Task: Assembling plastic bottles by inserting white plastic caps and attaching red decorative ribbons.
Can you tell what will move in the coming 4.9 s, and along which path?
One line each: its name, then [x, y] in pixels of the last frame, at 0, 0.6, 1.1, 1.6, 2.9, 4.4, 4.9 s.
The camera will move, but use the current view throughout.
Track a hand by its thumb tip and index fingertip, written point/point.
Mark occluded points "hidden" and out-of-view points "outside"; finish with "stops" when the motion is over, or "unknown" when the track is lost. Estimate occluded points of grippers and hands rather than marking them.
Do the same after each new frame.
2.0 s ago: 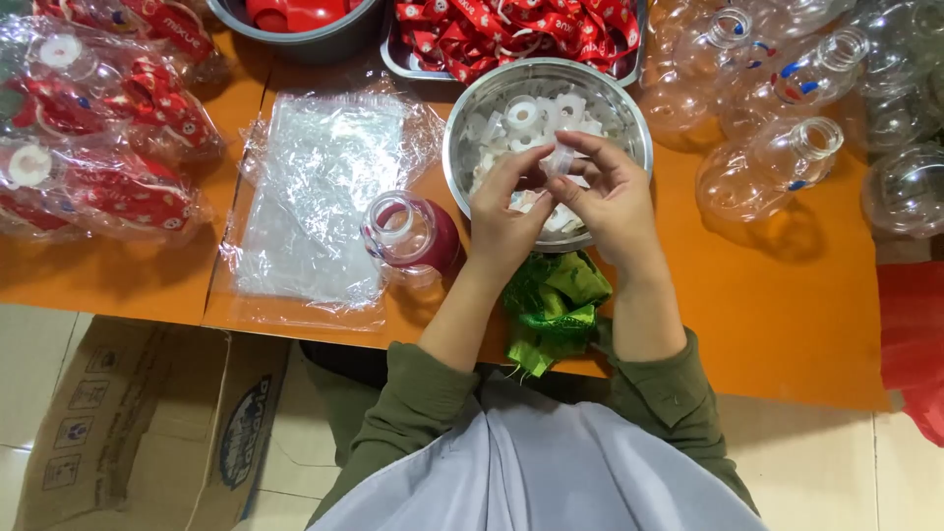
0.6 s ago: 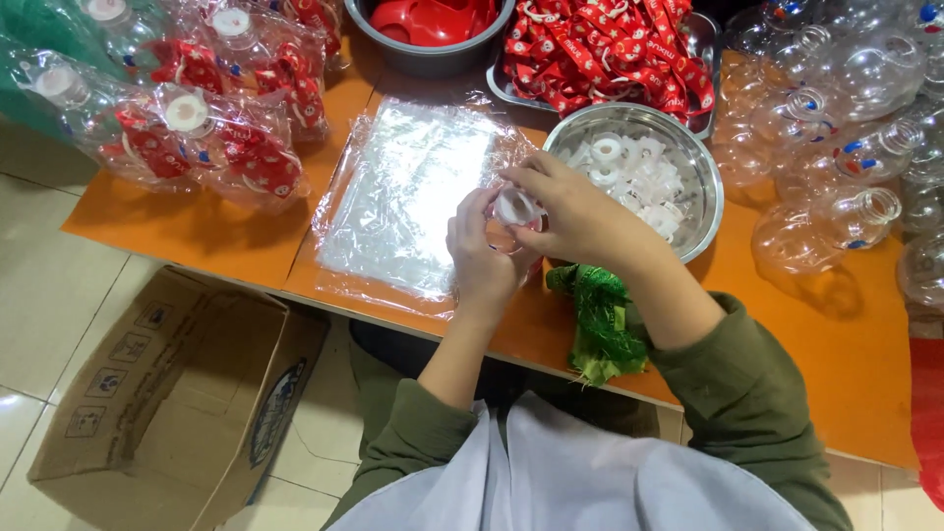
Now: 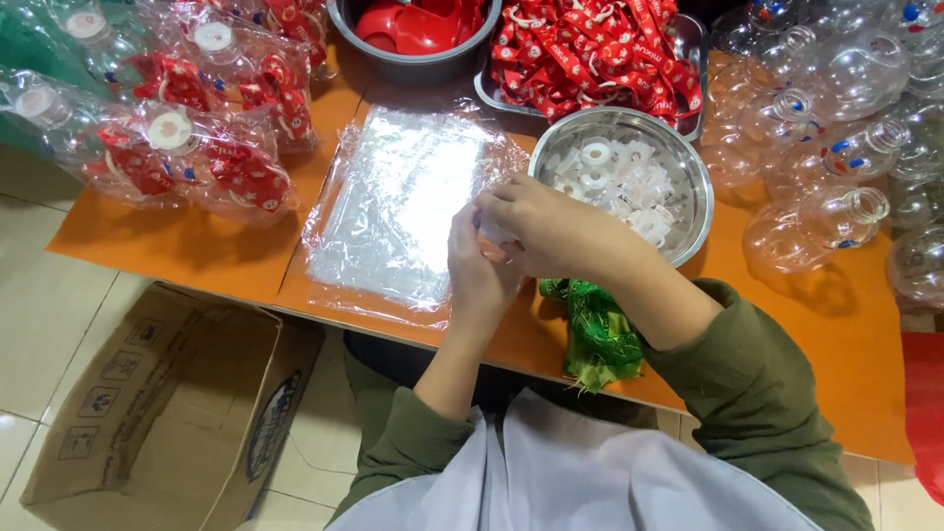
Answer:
red printed lanyard with white rings: hidden hidden hidden hidden hidden [619, 174] [640, 230]
left hand: [534, 243]/[487, 200] [536, 240]/[491, 200] [536, 239]/[495, 205] [536, 237]/[492, 203] [608, 156]/[601, 138] [653, 172]/[642, 155] [642, 249]/[638, 234]
right hand: [506, 254]/[498, 231] [485, 251]/[501, 188] [504, 234]/[482, 191] [513, 238]/[489, 212] [629, 155]/[627, 143] [663, 183]/[652, 145] [670, 166]/[665, 142]

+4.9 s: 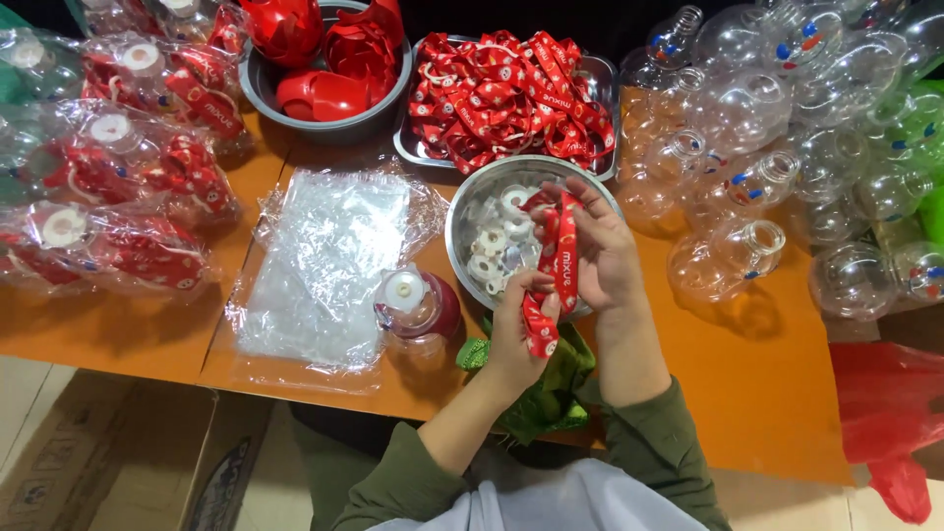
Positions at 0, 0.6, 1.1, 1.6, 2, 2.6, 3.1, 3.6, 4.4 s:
red printed lanyard with white rings: [552, 273] [536, 287] [541, 286] [539, 288] [547, 290] [562, 298] [540, 288] [541, 306] [541, 262]
left hand: [551, 294]/[549, 278] [505, 252]/[529, 260] [506, 243]/[516, 248] [521, 260]/[496, 215] [513, 264]/[497, 230] [544, 294]/[550, 298] [513, 256]/[516, 241] [541, 264]/[540, 222] [558, 204]/[583, 193]
right hand: [574, 208]/[569, 184] [564, 296]/[578, 318] [522, 335]/[520, 331] [516, 335]/[519, 337] [548, 281]/[560, 222] [610, 237]/[610, 241] [572, 236]/[543, 225] [540, 266]/[536, 296] [543, 249]/[534, 261]

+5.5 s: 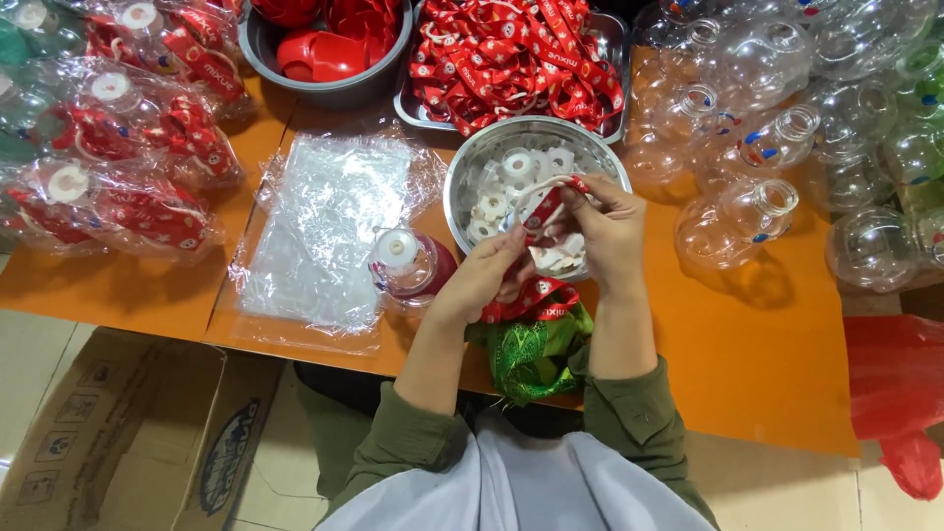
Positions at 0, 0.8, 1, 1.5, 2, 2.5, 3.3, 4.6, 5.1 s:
red printed lanyard with white rings: [537, 251] [533, 273] [528, 278] [529, 249] [538, 226] [547, 224] [521, 264] [542, 275] [532, 251]
shiny green cloth: [535, 351] [535, 351] [535, 351] [535, 351] [535, 351] [535, 351] [548, 355] [575, 336] [575, 336]
left hand: [523, 229]/[540, 254] [507, 223]/[516, 188] [518, 237]/[526, 201] [521, 248]/[530, 233] [520, 259]/[526, 250] [544, 306]/[531, 266] [509, 224]/[508, 203] [532, 243]/[520, 205] [543, 259]/[532, 222]
right hand: [562, 184]/[561, 180] [539, 228]/[540, 217] [528, 247]/[530, 207] [539, 196]/[541, 190] [565, 134]/[569, 125] [574, 140]/[574, 134] [526, 357]/[520, 327] [551, 220]/[542, 210] [540, 191]/[539, 186]

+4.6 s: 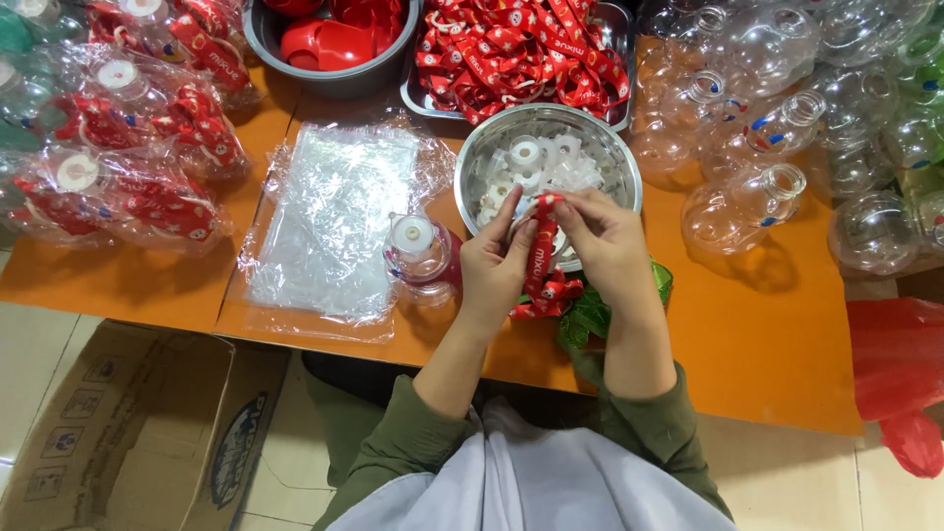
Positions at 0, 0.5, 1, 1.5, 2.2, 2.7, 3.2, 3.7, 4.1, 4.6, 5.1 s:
red printed lanyard with white rings: [543, 257] [532, 233] [522, 235] [520, 263] [533, 269] [543, 228] [559, 206] [561, 204] [549, 200] [552, 200] [547, 207]
left hand: [533, 225]/[520, 188] [543, 241]/[532, 205] [518, 231]/[541, 236] [513, 226]/[523, 226] [531, 245]/[540, 261] [540, 261]/[542, 267] [541, 291]/[537, 287] [525, 281]/[531, 273] [552, 265]/[581, 283] [540, 278]/[528, 287] [521, 298]/[516, 282]
right hand: [551, 202]/[542, 193] [540, 173]/[539, 168] [526, 160]/[526, 149] [532, 257]/[526, 247] [538, 227]/[532, 220] [555, 161]/[561, 156] [589, 134]/[593, 129] [595, 133]/[597, 128] [571, 140]/[574, 136] [589, 123]/[592, 121] [586, 123]/[589, 126]

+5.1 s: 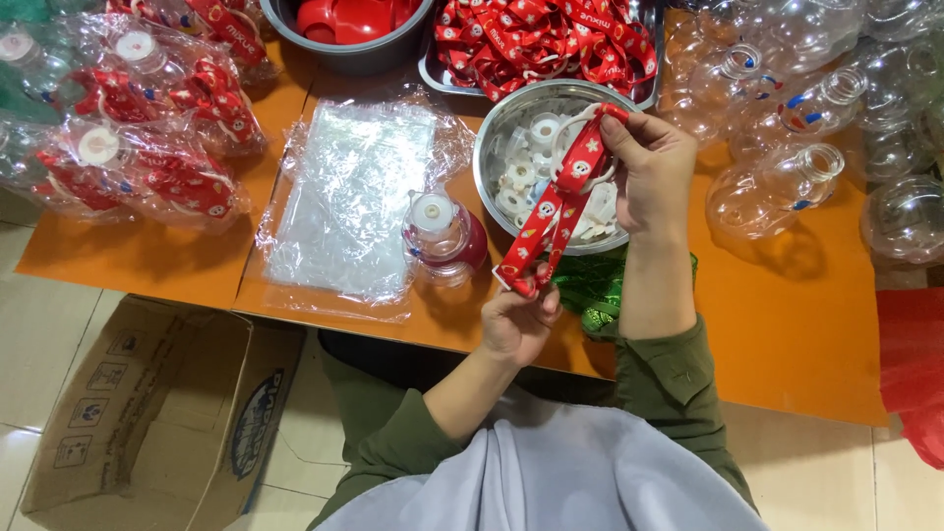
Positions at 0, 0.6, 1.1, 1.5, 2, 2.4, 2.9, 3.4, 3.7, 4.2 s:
red printed lanyard with white rings: [563, 201] [567, 204] [565, 207] [567, 199] [557, 212] [564, 206] [565, 207] [564, 210] [569, 207] [549, 235]
left hand: [534, 293]/[529, 277] [507, 277]/[530, 293] [521, 279]/[520, 274] [533, 294]/[517, 256] [502, 263]/[512, 265] [538, 287]/[522, 278] [548, 290]/[533, 282] [553, 306]/[523, 244] [546, 294]/[544, 280] [506, 247]/[522, 242]
right hand: [606, 113]/[609, 116] [607, 114]/[612, 116] [605, 113]/[611, 114] [614, 118]/[622, 107] [590, 131]/[598, 128] [599, 123]/[606, 121] [587, 126]/[596, 122] [590, 123]/[597, 119] [595, 122]/[601, 117] [556, 192]/[574, 187]

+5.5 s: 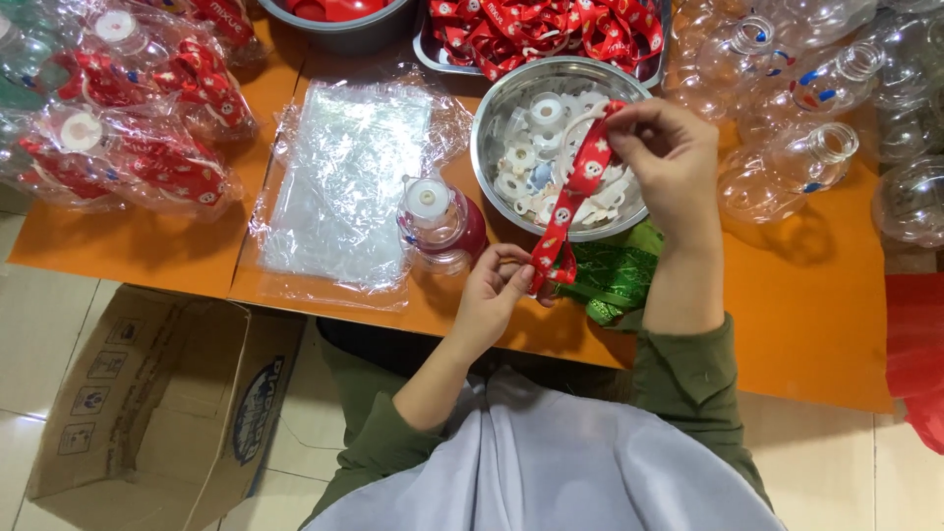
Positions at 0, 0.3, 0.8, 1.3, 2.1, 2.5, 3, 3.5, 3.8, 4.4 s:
red printed lanyard with white rings: [572, 199] [562, 190] [555, 215] [520, 186] [525, 197] [555, 216] [551, 220] [540, 225] [543, 223] [531, 261]
left hand: [534, 271]/[535, 255] [530, 281]/[536, 251] [557, 228]/[562, 210] [506, 177]/[526, 166] [513, 178]/[530, 172] [558, 201]/[571, 201] [562, 234]/[559, 222] [537, 218]/[521, 178] [533, 215]/[522, 169] [533, 269]/[514, 222]
right hand: [607, 138]/[610, 129] [585, 133]/[598, 108] [560, 187]/[569, 137] [547, 218]/[551, 204] [550, 228]/[554, 224] [589, 192]/[581, 170] [554, 168]/[564, 157] [550, 231]/[541, 232] [578, 234]/[577, 194] [534, 277]/[531, 266]

